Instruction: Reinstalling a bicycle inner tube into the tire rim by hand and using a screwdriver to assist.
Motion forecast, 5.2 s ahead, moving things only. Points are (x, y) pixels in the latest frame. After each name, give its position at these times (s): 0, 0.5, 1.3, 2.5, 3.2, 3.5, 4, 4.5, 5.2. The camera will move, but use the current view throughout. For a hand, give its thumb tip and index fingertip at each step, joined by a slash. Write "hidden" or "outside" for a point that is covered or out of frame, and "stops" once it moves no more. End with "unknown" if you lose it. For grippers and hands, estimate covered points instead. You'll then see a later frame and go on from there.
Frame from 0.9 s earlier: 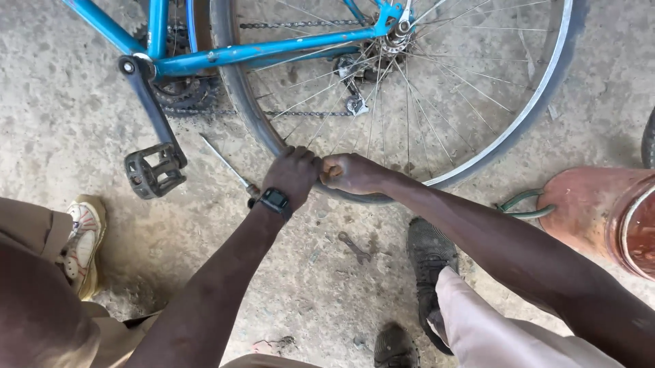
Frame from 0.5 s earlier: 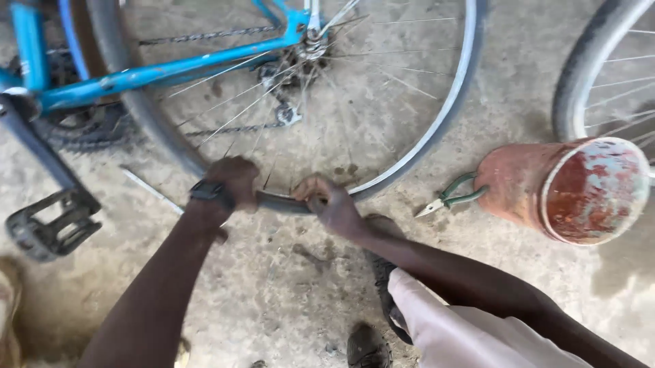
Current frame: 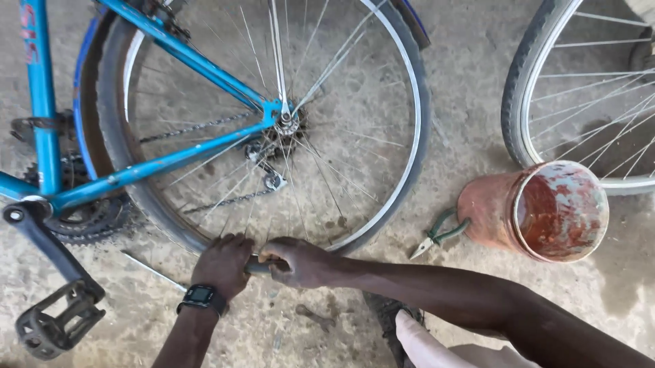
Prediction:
bicycle rear wheel with grey tire: (285, 125) (281, 121) (280, 133) (282, 129) (272, 128) (283, 129) (279, 129) (273, 143) (279, 144)
left hand: (247, 266)/(249, 253) (226, 238)/(200, 226) (244, 249)/(219, 250) (228, 251)/(223, 261) (201, 249)/(209, 245) (271, 266)/(274, 254) (253, 239)/(232, 268) (239, 247)/(229, 262) (241, 248)/(238, 262)
right hand: (271, 270)/(264, 258) (284, 257)/(279, 251) (286, 271)/(278, 254) (292, 273)/(281, 254) (234, 267)/(226, 257) (279, 266)/(272, 260) (282, 245)/(275, 244) (299, 255)/(297, 246) (308, 262)/(317, 251)

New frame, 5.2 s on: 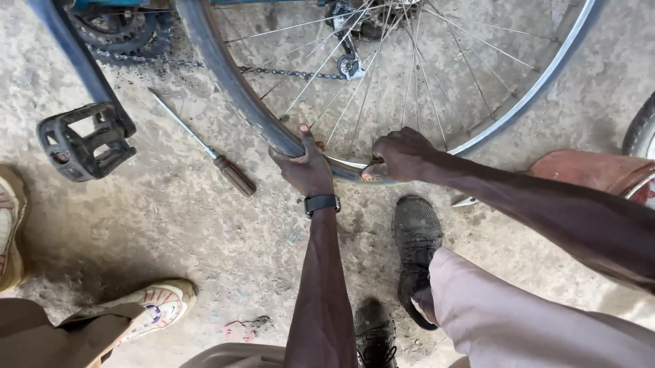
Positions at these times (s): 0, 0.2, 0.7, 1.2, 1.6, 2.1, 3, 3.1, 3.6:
bicycle rear wheel with grey tire: (399, 12) (395, 21) (401, 13) (402, 14) (394, 9) outside outside outside outside
left hand: (304, 132)/(292, 147) (291, 131)/(289, 146) (285, 124)/(297, 134) (289, 131)/(301, 139) (262, 96)/(246, 120) (258, 70)/(240, 96) (219, 49)/(225, 74) (206, 26)/(222, 59) (214, 61)/(213, 56)
right hand: (372, 174)/(383, 166) (369, 174)/(384, 157) (339, 173)/(339, 150) (340, 172)/(353, 157) (353, 174)/(368, 167) (334, 159)/(336, 139) (366, 182)/(360, 155) (362, 182)/(357, 156) (354, 182)/(353, 160)

